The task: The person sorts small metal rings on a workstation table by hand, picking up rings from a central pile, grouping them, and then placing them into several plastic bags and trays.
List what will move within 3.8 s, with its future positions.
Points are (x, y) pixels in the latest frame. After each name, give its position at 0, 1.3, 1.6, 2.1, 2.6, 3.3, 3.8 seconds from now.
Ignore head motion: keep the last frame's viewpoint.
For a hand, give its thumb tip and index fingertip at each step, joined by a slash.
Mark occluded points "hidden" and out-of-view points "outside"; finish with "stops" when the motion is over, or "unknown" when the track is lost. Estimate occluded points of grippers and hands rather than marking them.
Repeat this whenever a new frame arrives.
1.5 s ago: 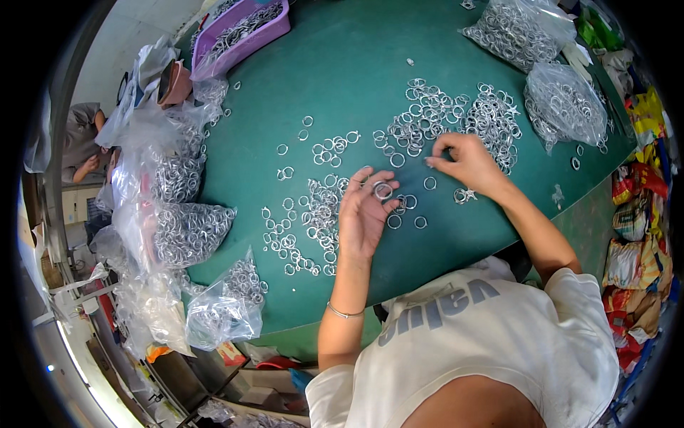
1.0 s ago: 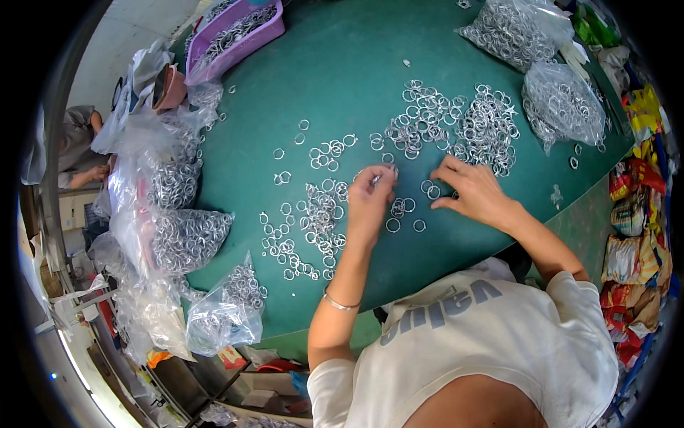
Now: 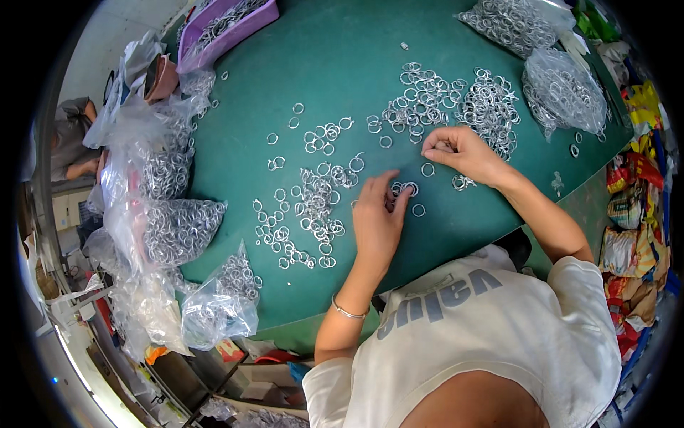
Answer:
handful of metal rings: (391, 198) (398, 213) (400, 182) hidden hidden hidden (399, 144)
small bunch of metal rings: hidden hidden hidden (537, 141) hidden hidden (495, 112)
large pile of metal rings: (464, 105) (448, 112) (454, 113) (455, 112) (452, 112) (457, 122) (443, 120)
left hand: (406, 188)/(395, 172) (398, 183)/(406, 184) (417, 170)/(412, 154) (422, 168)/(417, 151) (411, 150)/(410, 141) (432, 112)/(431, 104) (412, 139)/(419, 133)
right hand: (425, 156)/(422, 157) (434, 174)/(438, 158) (495, 139)/(496, 133) (535, 122)/(535, 127) (470, 135)/(474, 126) (474, 120)/(476, 113) (491, 96)/(478, 92)

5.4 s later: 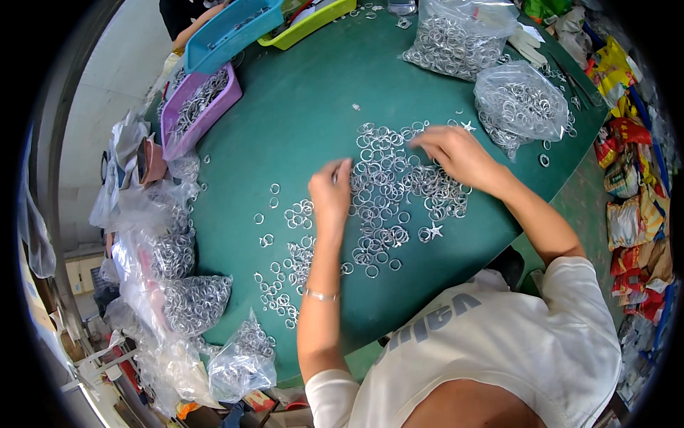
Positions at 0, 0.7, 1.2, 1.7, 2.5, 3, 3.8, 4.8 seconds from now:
handful of metal rings: hidden hidden hidden (347, 202) (422, 264) (414, 263) (400, 262) (325, 197)
small bunch of metal rings: hidden hidden hidden (481, 153) (499, 191) hidden hidden hidden
large pile of metal rings: (404, 180) (404, 180) (404, 180) (404, 180) (404, 180) (404, 180) (392, 189) (394, 205)
left hand: (349, 162)/(346, 160) (321, 174)/(318, 172) (366, 161)/(356, 152) (350, 191)/(349, 173) (430, 234)/(441, 234) (424, 214)/(423, 203) (408, 242)/(412, 232) (321, 174)/(332, 172)
right hand: (419, 150)/(408, 141) (415, 113)/(406, 112) (466, 154)/(470, 152) (487, 146)/(482, 149) (493, 180)/(491, 180) (462, 191)/(457, 186) (439, 190)/(436, 184) (391, 165)/(391, 161)

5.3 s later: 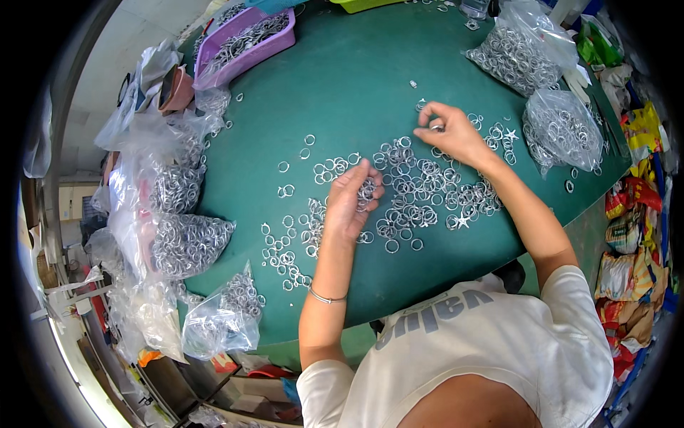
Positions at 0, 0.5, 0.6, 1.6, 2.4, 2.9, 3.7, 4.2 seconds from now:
handful of metal rings: (367, 190) (395, 256) (404, 263) (366, 292) (333, 310) (330, 313) (335, 310) (338, 310)
small bunch of metal rings: (437, 125) (449, 182) (435, 203) hidden hidden hidden hidden hidden
tangled cluster of metal rings: (323, 226) (323, 226) (323, 226) (325, 228) (352, 235) (345, 181) (337, 224) (333, 224)
left hand: (366, 162)/(376, 167) (388, 231)/(403, 225) (388, 236)/(414, 234) (352, 271)/(363, 264) (316, 295)/(322, 291) (312, 298)/(319, 295) (317, 296)/(324, 293) (319, 297)/(326, 293)
right hand: (417, 134)/(422, 130) (434, 166)/(435, 169) (422, 188)/(421, 191) (356, 231)/(353, 225) (366, 235)/(350, 226) (354, 149)/(344, 148) (356, 214)/(351, 202) (388, 128)/(369, 135)

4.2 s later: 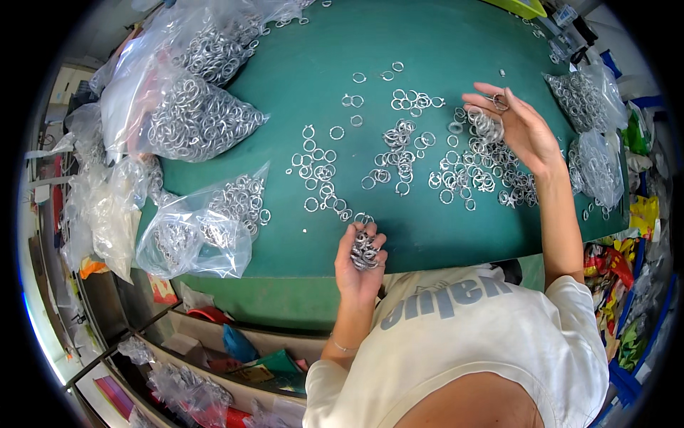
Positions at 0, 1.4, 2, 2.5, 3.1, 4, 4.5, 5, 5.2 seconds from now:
handful of metal rings: (364, 250) (413, 244) (154, 186) hidden hidden hidden hidden hidden hidden
left hand: (347, 229)/(357, 227) (413, 221)/(421, 215) (132, 169)/(135, 160) (133, 91)/(138, 86) (167, 14)/(165, 13) (159, 94)/(157, 98) (172, 127)/(177, 115) (161, 113)/(166, 105) (112, 114)/(113, 107)
right hand: (509, 87)/(476, 86) (456, 180)/(456, 176) (438, 204)/(436, 202) (441, 200)/(441, 196) (436, 186)/(436, 183) (440, 169)/(440, 166) stops

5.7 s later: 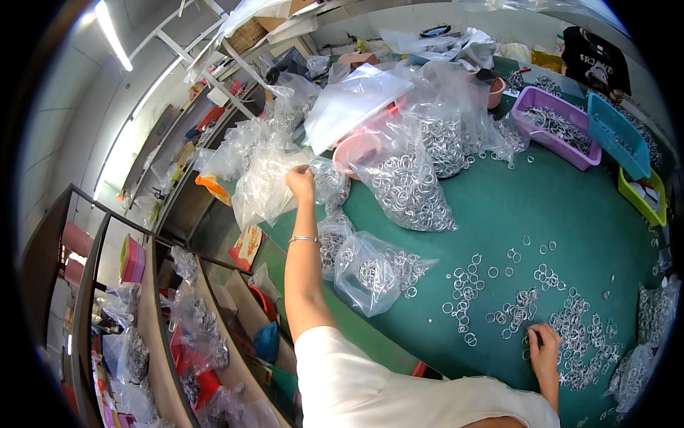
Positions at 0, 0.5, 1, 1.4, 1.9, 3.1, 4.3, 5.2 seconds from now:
tangled cluster of metal rings: (522, 308) (522, 308) (517, 303) (503, 281) (503, 276) (509, 296) (517, 286) (517, 286)
large pile of metal rings: (582, 338) (583, 342) (585, 354) (595, 353) stops
left hand: (309, 170)/(307, 167) (395, 221)/(386, 200) (513, 312)/(523, 302) (499, 287)/(507, 265) (499, 276)/(506, 264) (494, 289)/(514, 279) (490, 301)/(498, 294) (524, 343)/(530, 333)
right hand: (531, 333)/(532, 332) (532, 352)/(548, 328) (590, 341)/(595, 334) (550, 344)/(555, 337) (564, 345)/(565, 341) (568, 344)/(564, 336) (561, 345)/(555, 340) (568, 323)/(571, 322)

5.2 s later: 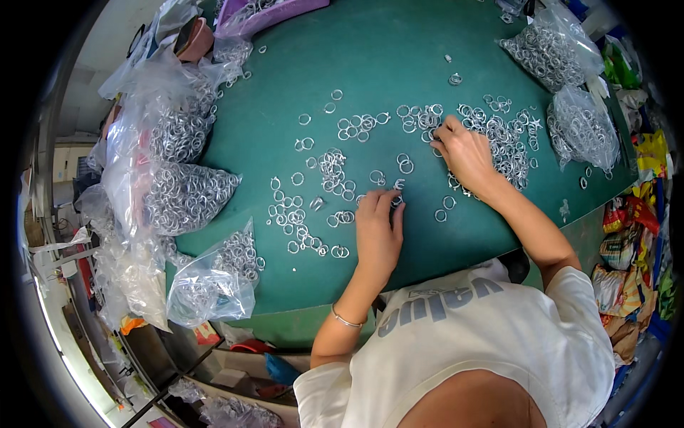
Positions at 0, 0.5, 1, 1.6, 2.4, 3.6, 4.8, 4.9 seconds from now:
large pile of metal rings: (500, 148) (500, 148) (489, 148) (489, 158) (472, 174) (468, 157) stops
left hand: (401, 206)/(396, 193) (399, 169)/(396, 162) (408, 200)/(409, 183) (458, 183)/(456, 150) (415, 203)/(417, 180) (387, 231)/(397, 214) (490, 190)/(491, 191) (490, 187)/(492, 188)
right hand: (435, 143)/(439, 139) (452, 147)/(452, 146) (477, 160)/(476, 146) (523, 150)/(514, 135) (530, 126)/(527, 116) (492, 207)/(496, 185) (505, 199)/(503, 206) (514, 199)/(512, 207)

